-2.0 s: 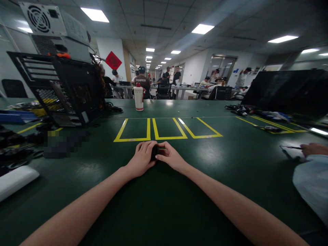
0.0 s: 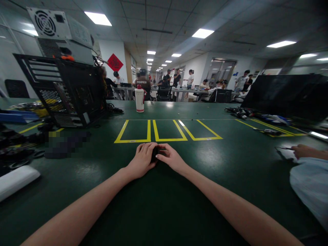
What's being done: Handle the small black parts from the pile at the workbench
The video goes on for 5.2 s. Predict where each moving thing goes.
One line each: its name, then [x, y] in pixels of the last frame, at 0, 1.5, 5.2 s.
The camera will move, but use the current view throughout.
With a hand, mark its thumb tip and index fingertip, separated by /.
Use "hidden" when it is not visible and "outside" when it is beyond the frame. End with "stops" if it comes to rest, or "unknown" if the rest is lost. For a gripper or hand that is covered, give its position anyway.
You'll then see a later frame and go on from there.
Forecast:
black mouse-shaped plastic part: [155, 154] [150, 151] [55, 208]
left hand: [154, 160]/[159, 145] [154, 156]/[152, 144] [62, 214]/[73, 180]
right hand: [158, 157]/[157, 148] [159, 162]/[161, 149] [183, 164]/[178, 162]

